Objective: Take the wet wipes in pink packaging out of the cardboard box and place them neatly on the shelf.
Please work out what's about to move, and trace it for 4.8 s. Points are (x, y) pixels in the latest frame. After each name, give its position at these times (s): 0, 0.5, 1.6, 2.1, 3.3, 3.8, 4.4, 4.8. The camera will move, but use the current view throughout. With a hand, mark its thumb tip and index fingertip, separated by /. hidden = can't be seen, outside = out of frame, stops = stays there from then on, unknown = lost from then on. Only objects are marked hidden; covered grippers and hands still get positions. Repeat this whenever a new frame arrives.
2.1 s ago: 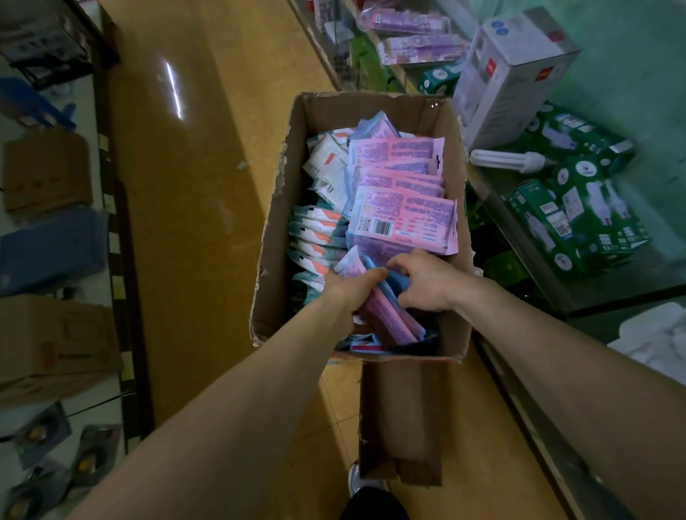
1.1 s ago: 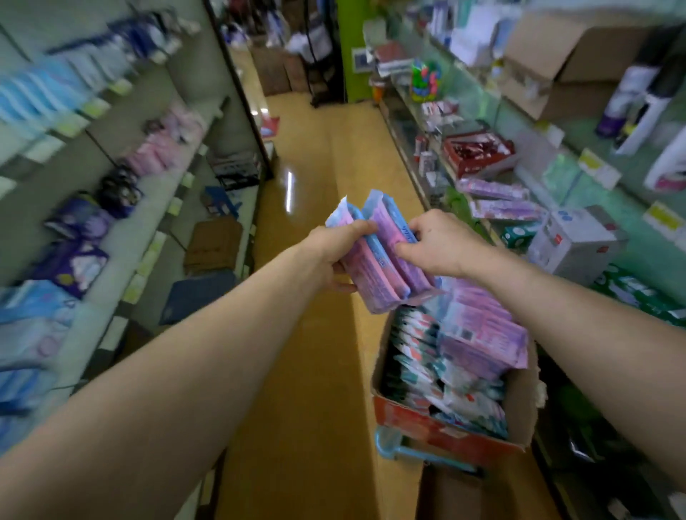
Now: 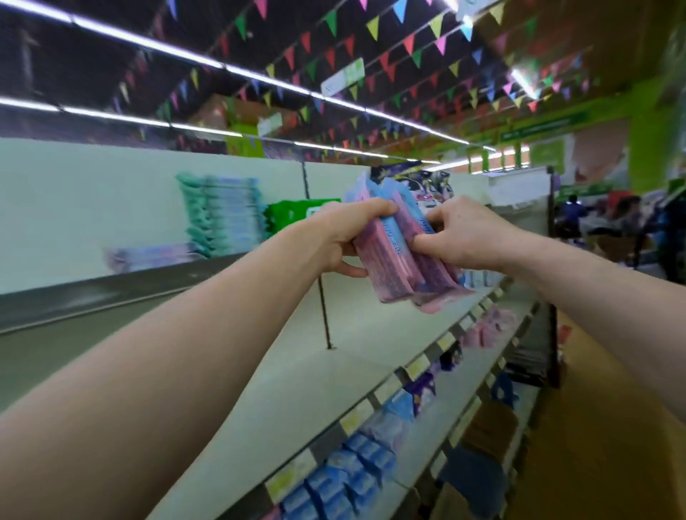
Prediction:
pink wet wipes pack: (420, 244) (301, 204) (148, 210) (142, 246) (137, 210) (118, 202) (137, 241) (151, 249)
pink wet wipes pack: (381, 244) (248, 193) (88, 192) (83, 215) (120, 199) (102, 218) (80, 197) (93, 184)
left hand: (396, 213)/(379, 221) (258, 164)/(248, 174) (103, 168)/(71, 163) (93, 190)/(62, 185) (143, 174)/(153, 185) (121, 177)/(111, 185) (82, 163)/(71, 175) (90, 149)/(85, 165)
right hand: (409, 239)/(419, 250) (274, 189)/(282, 198) (165, 203)/(165, 206) (162, 235)/(163, 240) (139, 175)/(142, 180) (130, 216)/(110, 166) (147, 226)/(147, 223) (144, 196)/(127, 192)

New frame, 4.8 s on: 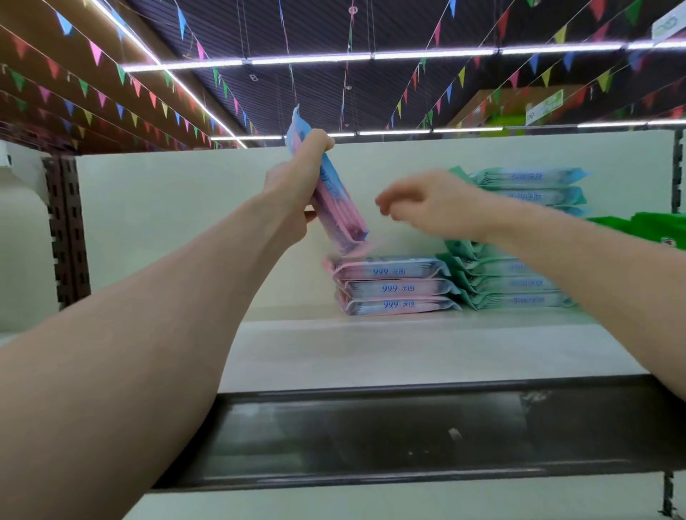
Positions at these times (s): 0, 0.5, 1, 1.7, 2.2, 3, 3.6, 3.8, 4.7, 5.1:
pink wet wipes pack: (330, 193) (373, 224) (381, 156) (389, 253) (397, 255) (410, 252) (411, 253) (418, 258) (465, 298) hidden
left hand: (331, 144)/(325, 167) (348, 208)/(336, 220) (380, 189)/(380, 178) (363, 257)/(347, 233) (370, 278)/(365, 243) (395, 261)/(386, 243) (384, 250)/(380, 255) (383, 249)/(377, 235) unknown
right hand: (385, 208)/(367, 201) (413, 227)/(396, 233) (385, 204)/(383, 181) (403, 264)/(390, 238) (426, 266)/(407, 240) (419, 261)/(416, 241) (432, 241)/(422, 241) (442, 251)/(429, 249) unknown

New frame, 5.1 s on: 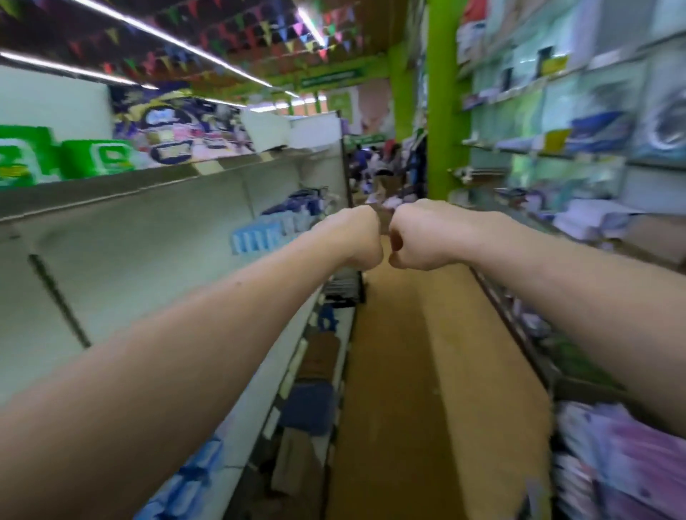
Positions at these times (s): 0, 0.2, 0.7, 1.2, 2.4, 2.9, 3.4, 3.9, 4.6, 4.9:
pink wet wipes pack: hidden (669, 495) (669, 495) (669, 495) (648, 498) (629, 467) (611, 481) (607, 491) (608, 388) (559, 312)
pink wet wipes pack: hidden hidden (655, 517) (655, 517) hidden hidden (640, 500) (663, 515) (646, 384) (598, 301)
left hand: (370, 250)/(374, 247) (473, 267)/(474, 265) (601, 335)/(599, 325) (626, 409)/(632, 407) (641, 471)/(623, 464) (650, 452)/(613, 446) (634, 467)/(591, 458) (627, 476)/(591, 468) (628, 371)/(611, 376) (573, 290)/(557, 302)
right hand: (392, 254)/(403, 251) (499, 267)/(516, 265) (624, 338)/(637, 334) (667, 422)/(677, 423) (664, 510)/(664, 490) (659, 487)/(648, 480) (662, 504)/(651, 498) outside (649, 392)/(662, 402) (589, 306)/(604, 312)

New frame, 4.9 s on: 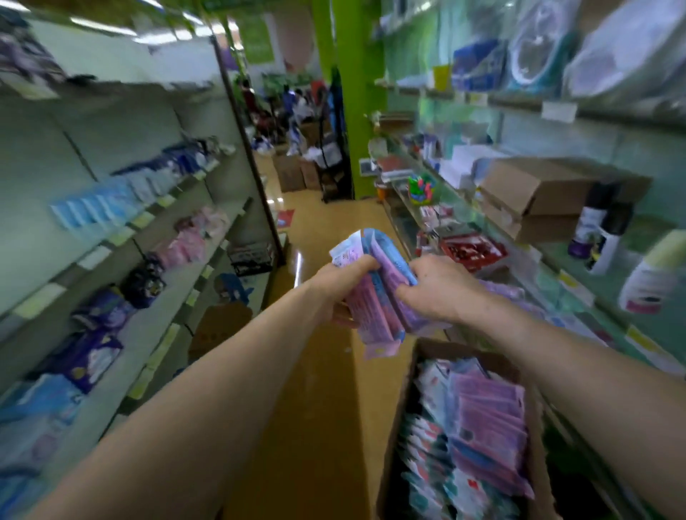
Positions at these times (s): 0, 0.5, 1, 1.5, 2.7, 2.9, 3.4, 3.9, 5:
pink wet wipes pack: (367, 295) outside hidden hidden hidden hidden hidden hidden hidden
pink wet wipes pack: (399, 281) (32, 219) hidden hidden hidden hidden hidden hidden hidden
left hand: (381, 266)/(371, 280) (17, 188)/(37, 223) unknown
right hand: (395, 285)/(409, 292) (48, 231)/(72, 241) unknown

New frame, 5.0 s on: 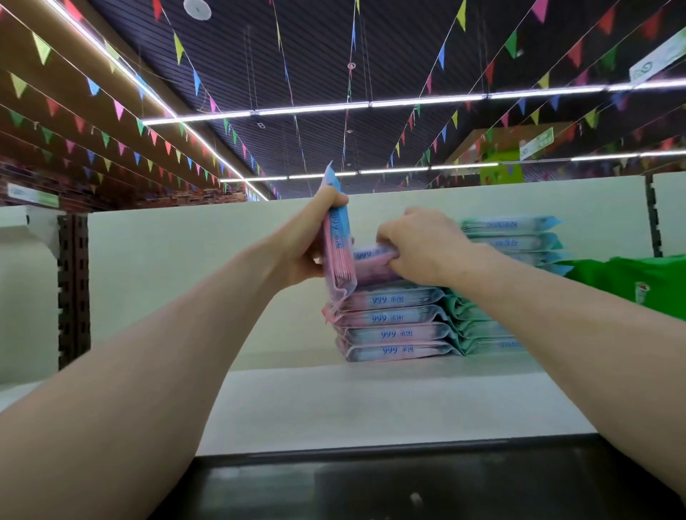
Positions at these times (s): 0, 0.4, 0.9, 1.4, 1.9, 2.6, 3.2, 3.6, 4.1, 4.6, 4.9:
pink wet wipes pack: (338, 241) (330, 228) (346, 225) (356, 229) (369, 260) (373, 245) (376, 246) (380, 268) stops
pink wet wipes pack: (375, 264) (378, 275) (383, 282) stops
left hand: (352, 203)/(351, 226) (336, 187)/(331, 217) (339, 198)/(347, 216) (349, 211)/(331, 231) (351, 249)/(331, 262) (357, 260)/(326, 219) (354, 233)/(353, 223) (342, 259)/(337, 255) (352, 285)/(344, 255) (354, 264)/(367, 257) (354, 269)/(355, 265)
right hand: (386, 248)/(375, 236) (386, 274)/(392, 274) (379, 215)/(366, 224) (383, 233)/(377, 235) (396, 254)/(378, 241) (407, 212)/(399, 225) (395, 221)/(379, 185) (398, 263)/(387, 249) (410, 260)/(394, 250) (397, 262)/(389, 259) (405, 263)/(395, 269)

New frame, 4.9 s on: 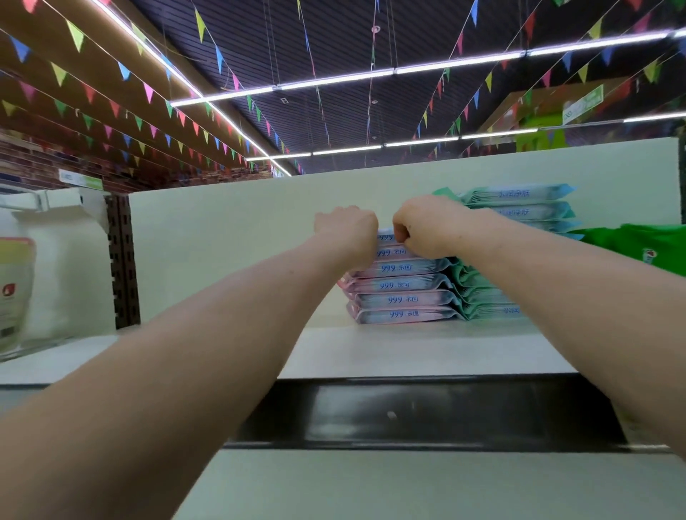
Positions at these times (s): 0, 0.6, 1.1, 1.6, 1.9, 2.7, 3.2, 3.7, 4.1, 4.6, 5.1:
pink wet wipes pack: (387, 237) (395, 250) (405, 266) hidden hidden hidden hidden hidden hidden hidden hidden
left hand: (363, 240)/(365, 236) (455, 262)/(453, 251) unknown
right hand: (411, 233)/(402, 239) (512, 263)/(511, 272) unknown

